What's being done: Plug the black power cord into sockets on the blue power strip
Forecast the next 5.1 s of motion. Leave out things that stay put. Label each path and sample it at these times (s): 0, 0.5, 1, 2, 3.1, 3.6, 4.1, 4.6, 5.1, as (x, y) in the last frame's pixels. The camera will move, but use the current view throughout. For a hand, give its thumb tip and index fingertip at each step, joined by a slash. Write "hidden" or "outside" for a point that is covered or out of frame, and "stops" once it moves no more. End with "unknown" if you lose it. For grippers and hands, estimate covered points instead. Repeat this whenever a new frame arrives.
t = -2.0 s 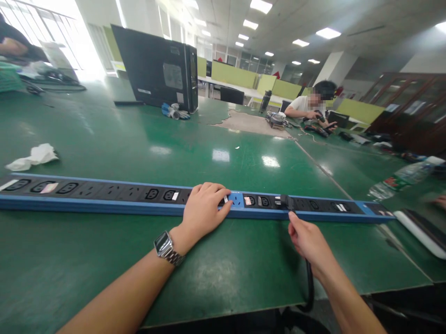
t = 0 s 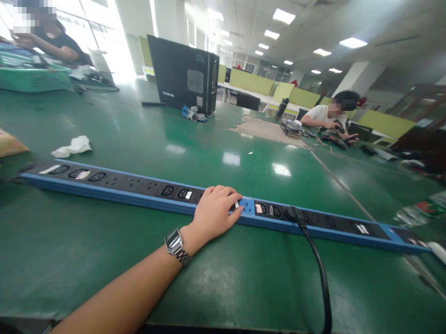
black power cord with plug: (320, 263) (320, 263) (320, 263) (293, 278) (177, 266) (175, 268) (174, 260) (251, 262) (269, 270)
left hand: (208, 207)/(209, 200) (207, 207)/(208, 200) (208, 207)/(208, 200) (231, 221)/(243, 199) (172, 199)/(169, 187) (163, 202)/(166, 184) (163, 199)/(175, 190) (207, 202)/(217, 191) (214, 208)/(220, 198)

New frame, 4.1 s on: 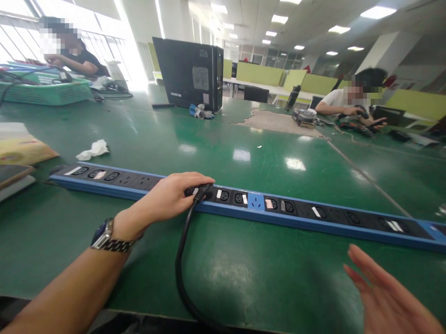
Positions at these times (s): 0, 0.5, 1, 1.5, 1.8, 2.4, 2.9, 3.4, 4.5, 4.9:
black power cord with plug: (179, 258) (266, 264) (287, 274) (274, 274) (397, 291) (398, 272) outside (278, 281) (262, 272) (275, 277)
left hand: (169, 194)/(182, 185) (215, 198)/(225, 185) (223, 204)/(230, 193) (218, 214)/(218, 192) (218, 218)/(218, 190) (219, 217)/(218, 191) (219, 217)/(218, 190) (230, 217)/(232, 184) (228, 201)/(229, 190) (228, 215)/(238, 185)
right hand: (335, 287)/(310, 253) (286, 257)/(280, 247) (226, 196)/(229, 194) (220, 194)/(225, 197) (281, 191)/(280, 194) (312, 182)/(309, 186) (339, 214)/(336, 216) (252, 203)/(245, 200) (249, 230)/(249, 245) (242, 211)/(238, 212)

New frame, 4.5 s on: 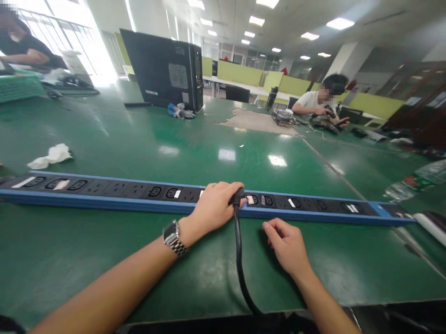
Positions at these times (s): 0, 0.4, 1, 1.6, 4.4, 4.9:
black power cord with plug: (239, 258) (249, 260) (318, 258) (317, 257) (162, 258) (181, 255)
left hand: (209, 198)/(209, 187) (210, 210)/(218, 182) (196, 214)/(195, 186) (196, 214)/(194, 186) (156, 200)/(159, 186) (173, 196)/(171, 174)
right hand: (230, 222)/(231, 236) (222, 205)/(220, 207) (254, 197)/(254, 198) (252, 197)/(258, 210) unknown

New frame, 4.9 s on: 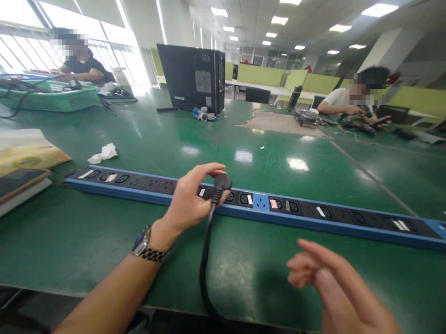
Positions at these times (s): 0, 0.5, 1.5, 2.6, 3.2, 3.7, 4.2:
black power cord with plug: (205, 255) (285, 260) (362, 259) (420, 270) outside outside (362, 279)
left hand: (198, 196)/(197, 174) (210, 198)/(207, 182) (211, 198)/(210, 192) (211, 198)/(209, 191) (211, 196)/(209, 191) (211, 197)/(209, 191) (231, 215)/(235, 180)
right hand: (267, 256)/(261, 228) (224, 198)/(224, 195) (293, 189)/(289, 185) (329, 195)/(325, 191) (360, 212)/(354, 211) (350, 215)/(346, 211) (278, 205)/(278, 199)

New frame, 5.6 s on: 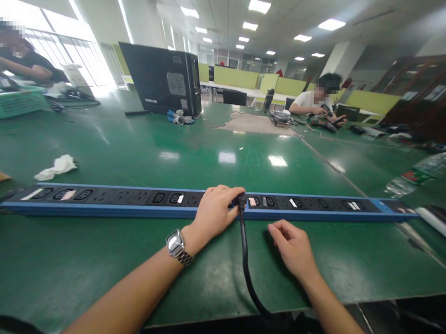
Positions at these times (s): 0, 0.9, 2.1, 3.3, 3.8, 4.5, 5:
black power cord with plug: (245, 258) (317, 256) (388, 252) (173, 268) (174, 270) (167, 272) (166, 271)
left hand: (207, 204)/(212, 194) (203, 215)/(201, 192) (203, 215)/(202, 192) (155, 180)/(142, 157) (160, 188)/(152, 171) (162, 203)/(163, 191) (162, 202)/(161, 190)
right hand: (236, 224)/(237, 236) (254, 191)/(255, 196) (310, 200)/(306, 200) (351, 191)/(338, 192) (254, 195)/(255, 209) (229, 214)/(231, 229) (217, 229)/(224, 255)

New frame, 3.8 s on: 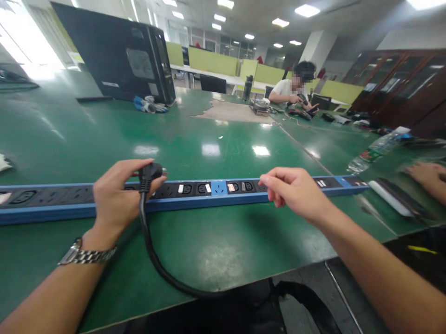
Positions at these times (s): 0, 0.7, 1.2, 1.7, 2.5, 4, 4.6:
black power cord with plug: (153, 258) (147, 260) (147, 260) (142, 256) (228, 246) (213, 243) (250, 227)
left hand: (132, 179)/(122, 162) (137, 195)/(138, 182) (137, 194)/(136, 182) (138, 187)/(133, 172) (188, 203)/(187, 184) (188, 187)/(188, 181) (187, 202)/(182, 179)
right hand: (227, 177)/(229, 190) (208, 199)/(211, 213) (196, 214)/(203, 236) (189, 220)/(198, 243) (194, 210)/(194, 211) (209, 201)/(209, 213) (211, 167)/(213, 159)

